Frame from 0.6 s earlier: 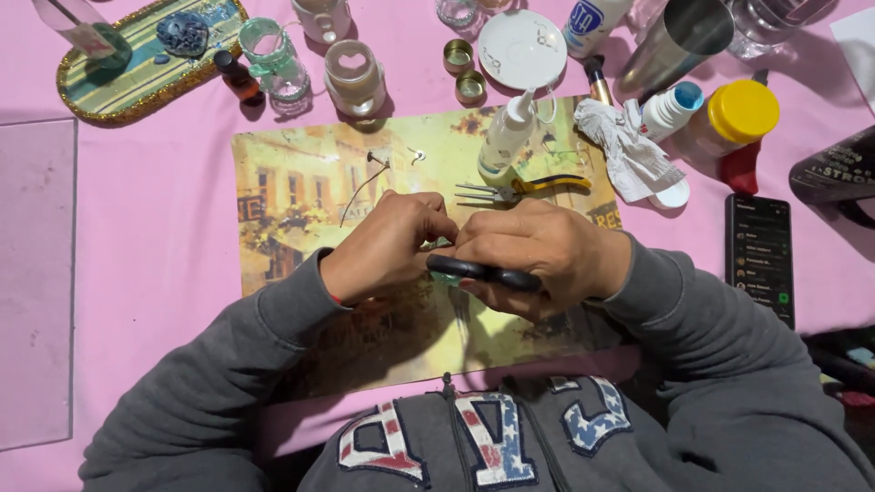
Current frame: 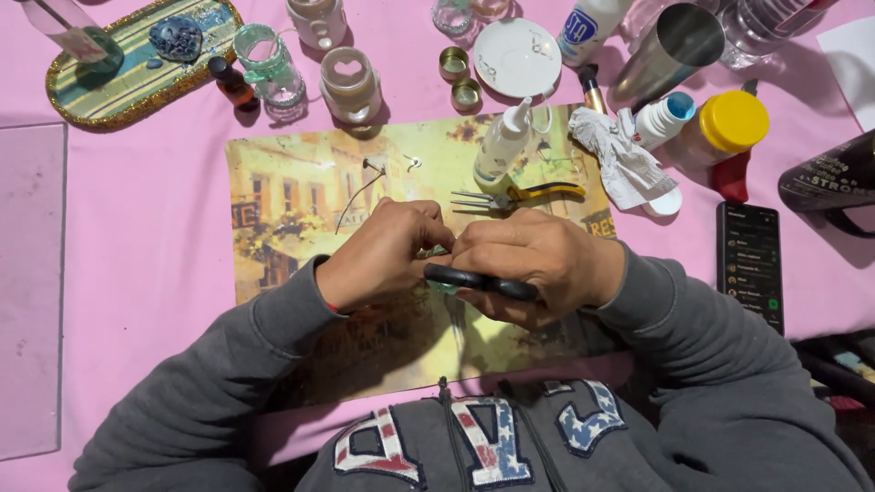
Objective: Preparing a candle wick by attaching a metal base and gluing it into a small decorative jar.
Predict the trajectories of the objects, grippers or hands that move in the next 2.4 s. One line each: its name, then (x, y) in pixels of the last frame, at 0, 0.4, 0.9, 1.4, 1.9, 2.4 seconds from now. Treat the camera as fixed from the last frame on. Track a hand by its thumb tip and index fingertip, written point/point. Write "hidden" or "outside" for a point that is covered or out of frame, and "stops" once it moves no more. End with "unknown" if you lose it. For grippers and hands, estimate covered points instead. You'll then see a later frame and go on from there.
black-handled scissors: (473, 280) (470, 281) (558, 285) (659, 302) (636, 257) (592, 258)
small glass jar with mint green lace trim: (444, 284) (441, 285) (443, 270) (445, 266) (448, 258) (435, 251)
left hand: (456, 263)/(443, 267) (460, 269)/(434, 271) (443, 265)/(447, 256) (444, 250)/(439, 239) (450, 295)/(453, 236) (423, 297)/(445, 235)
right hand: (462, 288)/(456, 281) (459, 285)/(455, 281) (592, 308)/(576, 288) (785, 332)/(800, 301) (701, 201)/(697, 200) (614, 209)/(632, 205)

